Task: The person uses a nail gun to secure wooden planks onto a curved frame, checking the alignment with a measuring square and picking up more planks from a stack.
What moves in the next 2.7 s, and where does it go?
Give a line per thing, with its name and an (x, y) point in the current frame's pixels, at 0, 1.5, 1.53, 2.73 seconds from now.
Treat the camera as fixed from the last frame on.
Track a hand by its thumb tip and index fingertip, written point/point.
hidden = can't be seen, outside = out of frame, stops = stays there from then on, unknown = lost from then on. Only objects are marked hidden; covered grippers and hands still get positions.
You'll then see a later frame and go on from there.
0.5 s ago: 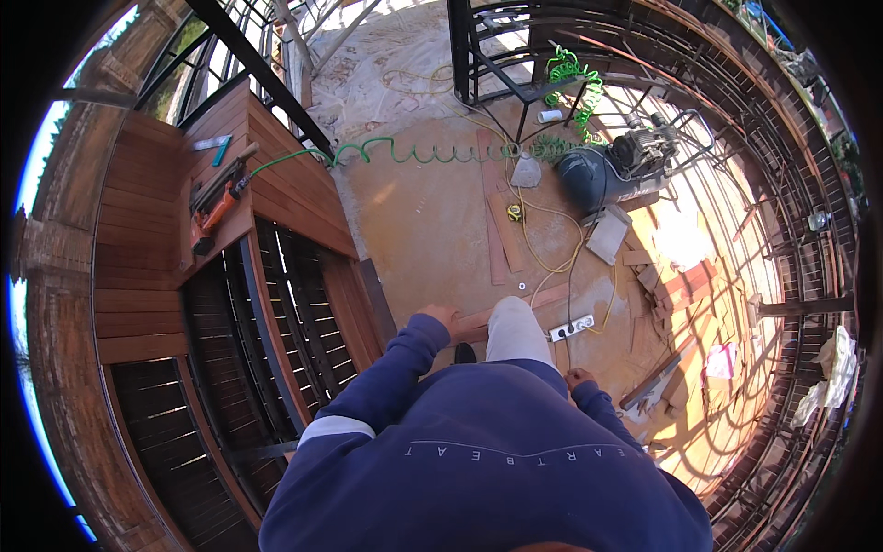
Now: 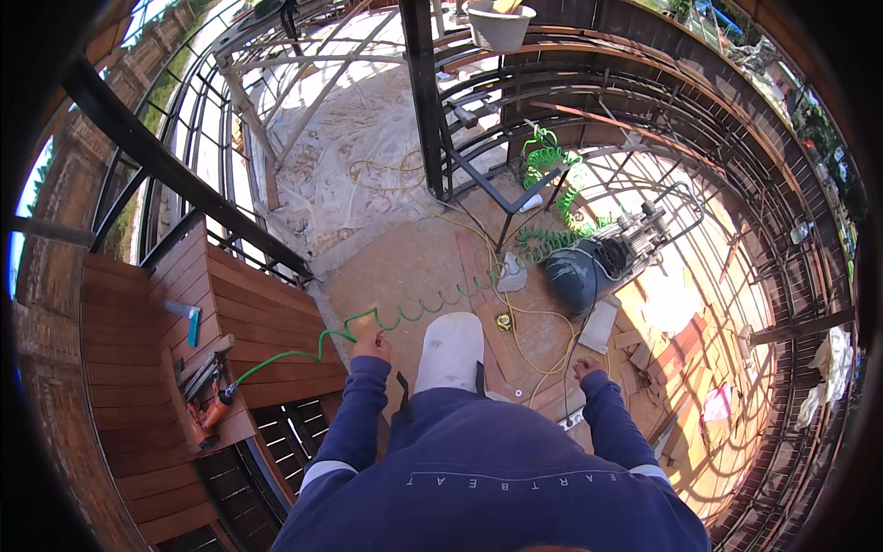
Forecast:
left hand: (383, 343)/(380, 333) (325, 155)/(326, 160) (324, 154)/(325, 160) (425, 52)/(423, 56)
right hand: (573, 370)/(575, 365) (420, 182)/(425, 185) (419, 177)/(424, 180) (468, 88)/(472, 93)

